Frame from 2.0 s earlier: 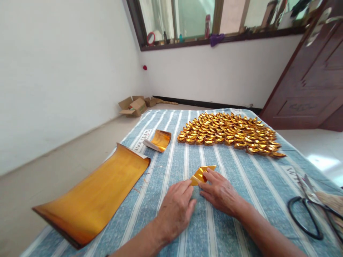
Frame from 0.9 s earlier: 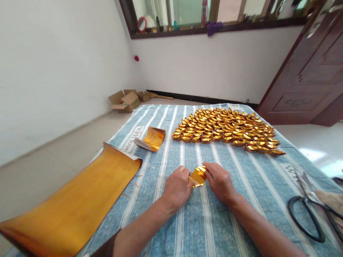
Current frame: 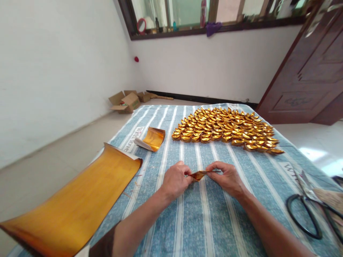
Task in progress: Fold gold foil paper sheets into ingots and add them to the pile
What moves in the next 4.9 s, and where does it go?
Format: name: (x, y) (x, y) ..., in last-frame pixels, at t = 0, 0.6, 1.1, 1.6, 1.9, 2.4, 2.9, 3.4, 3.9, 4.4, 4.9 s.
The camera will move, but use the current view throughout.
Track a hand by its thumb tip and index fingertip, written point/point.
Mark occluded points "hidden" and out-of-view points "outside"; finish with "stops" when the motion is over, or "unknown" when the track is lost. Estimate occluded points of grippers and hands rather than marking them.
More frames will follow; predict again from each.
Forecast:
small folded gold foil paper: (198, 176) (199, 185) (196, 182) (198, 183) (198, 183) (198, 183) (197, 182) (200, 181) stops
left hand: (191, 177)/(191, 180) (194, 192)/(194, 190) (194, 186)/(193, 191) (193, 185)/(191, 190) (192, 185)/(191, 190) (192, 184)/(191, 190) (189, 183)/(192, 187) (199, 197)/(201, 185) (202, 206)/(202, 185) stops
right hand: (209, 172)/(207, 173) (208, 187)/(210, 191) (204, 179)/(207, 183) (202, 178)/(205, 181) (202, 178)/(205, 180) (202, 177)/(206, 180) (202, 177)/(206, 180) (202, 176)/(206, 180) (203, 176)/(205, 180) (202, 176)/(205, 178) (200, 182)/(201, 188)

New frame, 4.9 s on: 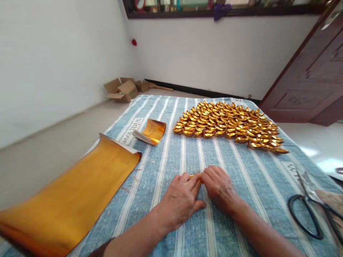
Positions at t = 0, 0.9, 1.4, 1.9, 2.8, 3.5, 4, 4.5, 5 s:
left hand: (205, 205)/(204, 182) (205, 206)/(202, 183) (201, 209)/(199, 186) (195, 202)/(195, 186) (189, 205)/(190, 189) (200, 184)/(204, 183) (198, 191)/(204, 180) (199, 196)/(203, 179) (201, 199)/(202, 181)
right hand: (202, 178)/(203, 185) (205, 194)/(200, 184) (204, 192)/(200, 184) (204, 191)/(200, 184) (203, 191)/(200, 183) (203, 189)/(198, 182) (199, 191)/(198, 179) (195, 197)/(199, 177) (203, 185)/(209, 171)

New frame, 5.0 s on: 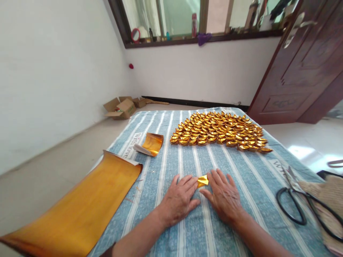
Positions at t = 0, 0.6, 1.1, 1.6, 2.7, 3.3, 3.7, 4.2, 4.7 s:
small folded gold foil paper: (202, 181) (203, 181) (198, 184) (196, 180) stops
left hand: (200, 202)/(200, 185) (200, 203)/(201, 185) (200, 204)/(200, 184) (195, 197)/(194, 179) (194, 195)/(192, 177) (193, 194)/(192, 177) (192, 193)/(190, 176) (189, 190)/(189, 175) (187, 186)/(189, 174)
right hand: (201, 190)/(205, 175) (203, 187)/(207, 174) (195, 203)/(197, 181) (195, 197)/(198, 177) (196, 195)/(200, 179) (197, 195)/(201, 180) (198, 194)/(201, 179) stops

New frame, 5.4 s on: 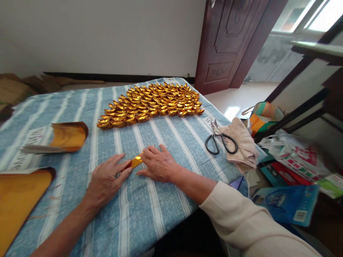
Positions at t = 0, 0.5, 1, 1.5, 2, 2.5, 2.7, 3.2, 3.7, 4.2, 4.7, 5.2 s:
small folded gold foil paper: (136, 161) (138, 160) (137, 162) (133, 166) (135, 167) (142, 169) (143, 170) (140, 173) (136, 168) (129, 156) (127, 169) (132, 169)
left hand: (129, 169)/(131, 163) (130, 169)/(131, 163) (126, 171)/(128, 167) (123, 170)/(122, 170) (133, 163)/(134, 169) (136, 169)/(138, 169) (137, 170)/(140, 168) (140, 170)/(141, 167) (132, 169)/(137, 170) (123, 161)/(129, 154) (118, 170)/(127, 166) (128, 173)/(136, 168)
right hand: (135, 174)/(142, 159) (131, 183)/(135, 162) (132, 183)/(135, 163) (132, 185)/(133, 166) (134, 180)/(134, 171) (143, 153)/(142, 154) (147, 160)/(147, 152) (147, 157)/(147, 154) (139, 159)/(140, 147) (139, 156)/(136, 162) (131, 173)/(138, 179) (136, 174)/(139, 177)

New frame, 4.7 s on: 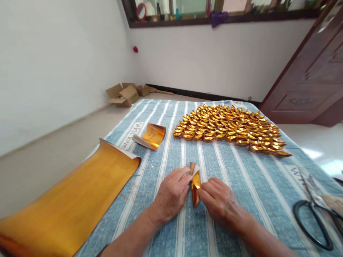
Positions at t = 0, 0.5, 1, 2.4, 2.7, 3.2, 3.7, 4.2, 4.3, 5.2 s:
small folded gold foil paper: (196, 185) (197, 185) (197, 185) (196, 180) (197, 178) (197, 177) (197, 177) (198, 182) (197, 181) (197, 178)
left hand: (189, 182)/(195, 181) (193, 188)/(200, 187) (196, 190)/(199, 191) (193, 188)/(198, 191) (196, 189)/(199, 187) (195, 185)/(199, 171) (194, 186)/(198, 173) (193, 188)/(198, 177) stops
right hand: (201, 194)/(202, 202) (202, 195)/(202, 200) (202, 195)/(200, 196) (203, 186)/(201, 192) (203, 186)/(201, 190) (204, 185)/(200, 187) (203, 188)/(200, 190) (206, 191)/(200, 192) (205, 189)/(199, 192) (203, 186)/(199, 190)

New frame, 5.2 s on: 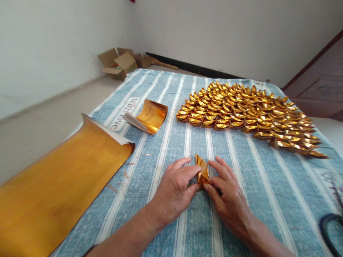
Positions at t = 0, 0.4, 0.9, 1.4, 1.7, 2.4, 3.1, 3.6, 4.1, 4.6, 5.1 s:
left hand: (197, 184)/(204, 173) (197, 181)/(205, 172) (197, 175)/(204, 171) (197, 175)/(202, 170) (198, 175)/(202, 170) (196, 173)/(202, 170) (196, 172)/(203, 169) (195, 172)/(203, 169) (196, 172)/(203, 169) (196, 172)/(203, 168) (195, 172)/(202, 165)
right hand: (209, 183)/(204, 188) (207, 182)/(203, 185) (205, 183)/(206, 184) (207, 182)/(206, 181) (207, 182)/(203, 182) (206, 183)/(203, 182) (205, 183)/(205, 184) (205, 183)/(206, 185) (205, 183)/(202, 180) (202, 182)/(203, 180) (200, 183)/(204, 180)

